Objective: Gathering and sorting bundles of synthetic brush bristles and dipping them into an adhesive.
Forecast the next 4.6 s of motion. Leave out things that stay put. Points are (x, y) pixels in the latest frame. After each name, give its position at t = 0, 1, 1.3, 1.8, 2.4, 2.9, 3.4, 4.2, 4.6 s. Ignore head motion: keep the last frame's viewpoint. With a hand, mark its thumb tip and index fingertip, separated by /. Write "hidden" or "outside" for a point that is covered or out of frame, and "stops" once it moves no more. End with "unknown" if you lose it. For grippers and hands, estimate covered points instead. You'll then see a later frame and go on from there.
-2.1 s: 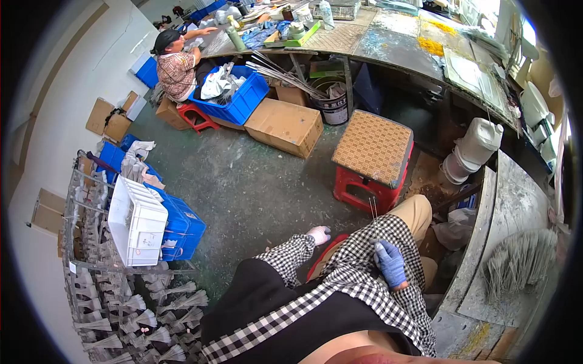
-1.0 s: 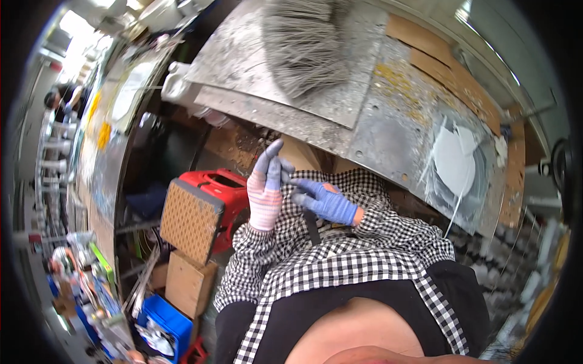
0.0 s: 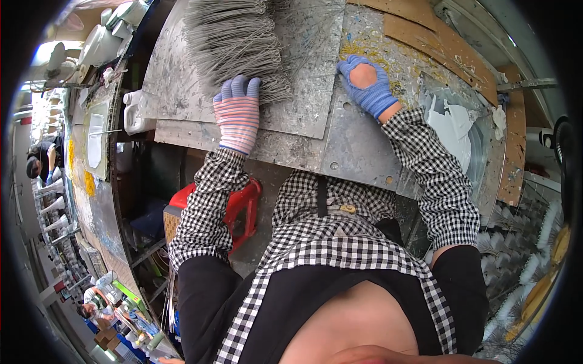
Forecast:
bundle of grey wire bristles: (251, 88) (259, 92) (257, 124) (257, 100) (266, 113) (264, 131) (258, 138) (253, 160) (253, 165)
left hand: (251, 95)/(255, 77) (255, 83)/(250, 73) (257, 119)/(256, 104) (256, 88)/(252, 77) (264, 100)/(265, 99) (267, 121)/(263, 115) (259, 127)/(257, 109) (256, 149)/(253, 138) (253, 157)/(253, 145)
right hand: (345, 76)/(344, 67) (244, 47)/(239, 46) (250, 48)/(245, 46) (253, 70)/(253, 65) (257, 66)/(253, 62) (268, 62)/(260, 61) (256, 104)/(250, 103) (269, 77)/(264, 76) (276, 101)/(274, 96)

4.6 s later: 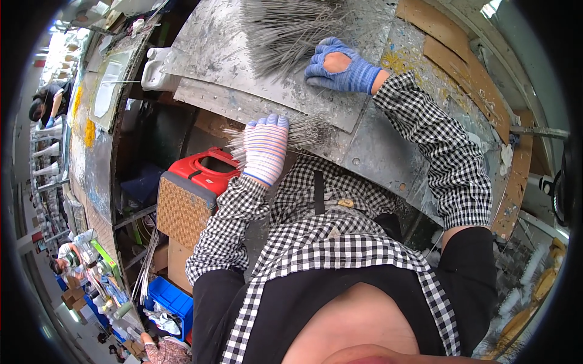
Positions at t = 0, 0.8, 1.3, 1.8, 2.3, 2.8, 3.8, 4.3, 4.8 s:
bundle of grey wire bristles: (277, 139) (365, 172) (364, 183) (333, 201) (246, 168) (420, 153) (403, 139) (381, 159) (381, 186)
left hand: (279, 131)/(281, 118) (365, 201)/(378, 178) (372, 207)/(383, 191) (350, 214)/(358, 204) (271, 176)/(264, 153) (413, 156)/(423, 134) (425, 162)/(426, 123) (375, 164)/(394, 135) (375, 187)/(383, 147)
right hand: (314, 79)/(312, 74) (403, 108)/(383, 98) (453, 139)/(432, 124) (391, 142)/(359, 127) (304, 175)/(300, 165) (408, 147)/(428, 129) (383, 190)/(442, 121) (368, 166)/(391, 132) (385, 182)/(379, 160)

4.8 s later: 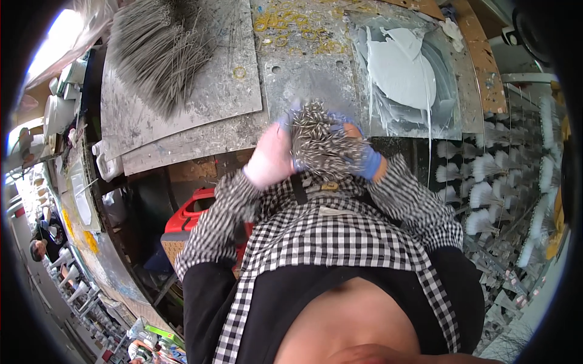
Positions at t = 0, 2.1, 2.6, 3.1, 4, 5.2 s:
bundle of grey wire bristles: (323, 144) (320, 143) (317, 143) (334, 177) (315, 115) hidden
left hand: (317, 148)/(305, 107) (340, 202)/(329, 159) (336, 198)/(325, 158) (311, 207)/(301, 176) (343, 118)/(340, 88) (316, 97)/(311, 74)
right hand: (322, 138)/(306, 120) (315, 201)/(312, 162) (311, 193)/(303, 164) (326, 179)/(320, 169) (334, 126)/(326, 76) (270, 128)/(211, 14)

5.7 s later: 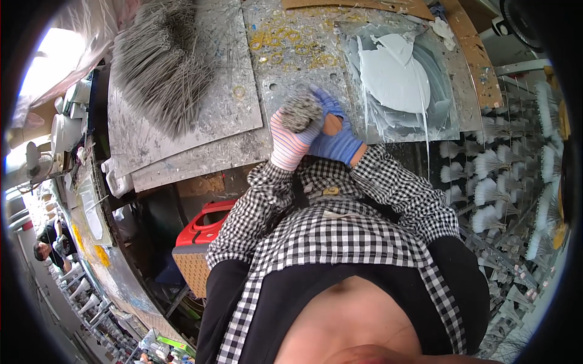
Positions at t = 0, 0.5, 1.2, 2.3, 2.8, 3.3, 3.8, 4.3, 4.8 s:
bundle of grey wire bristles: (302, 111) (316, 148) (322, 149) (313, 164) (315, 156) (315, 156) (312, 161) (322, 175) (294, 111)
left hand: (323, 119)/(316, 109) (256, 190)/(214, 149) (254, 189)/(242, 170) (329, 199)/(324, 170) (307, 165)/(296, 144) (296, 171)/(293, 146) (292, 204)/(297, 141) (344, 174)/(339, 113) (320, 116)/(310, 96)
right hand: (296, 141)/(296, 97) (319, 195)/(320, 176) (321, 188)/(321, 180) (316, 205)/(310, 179) (320, 206)/(313, 194) (320, 205)/(312, 191) (321, 210)/(309, 191) (321, 170)/(307, 116) (292, 136)/(299, 93)

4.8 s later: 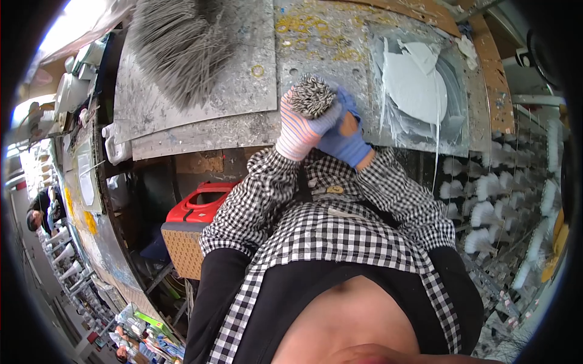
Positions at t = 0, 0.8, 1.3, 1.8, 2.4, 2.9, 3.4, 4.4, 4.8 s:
bundle of grey wire bristles: (312, 100) (286, 94) (240, 167) (224, 198) (225, 194) (226, 190) (228, 187) (231, 190) (235, 185)
left hand: (339, 109)/(332, 88) (292, 135)/(240, 100) (230, 246)/(201, 238) (202, 327)/(198, 343) (210, 319)/(207, 333) (208, 311)/(205, 327) (208, 307)/(202, 320) (209, 301)/(201, 313) (208, 302)/(201, 313)
right hand: (305, 126)/(320, 84) (297, 123)/(295, 101) (274, 199)/(267, 187) (264, 221)/(250, 206) (267, 214)/(251, 203) (268, 211)/(251, 197) (271, 210)/(253, 194) (272, 213)/(251, 198) (276, 208)/(259, 195)

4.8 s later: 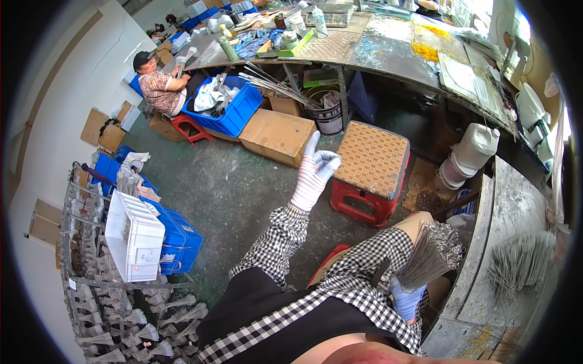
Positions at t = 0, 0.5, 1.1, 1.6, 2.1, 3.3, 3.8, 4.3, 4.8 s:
bundle of grey wire bristles: (428, 257) (428, 258) (431, 260) (432, 257) (431, 254) (431, 258) (431, 262) (432, 263) (430, 270)
left hand: (337, 160)/(318, 133) (340, 160)/(320, 133) (283, 68)/(258, 51) (327, 163)/(315, 143) (343, 222)/(337, 209) (355, 231)/(354, 221) (309, 108)/(297, 90) (364, 226)/(365, 214) (338, 256)/(337, 249)

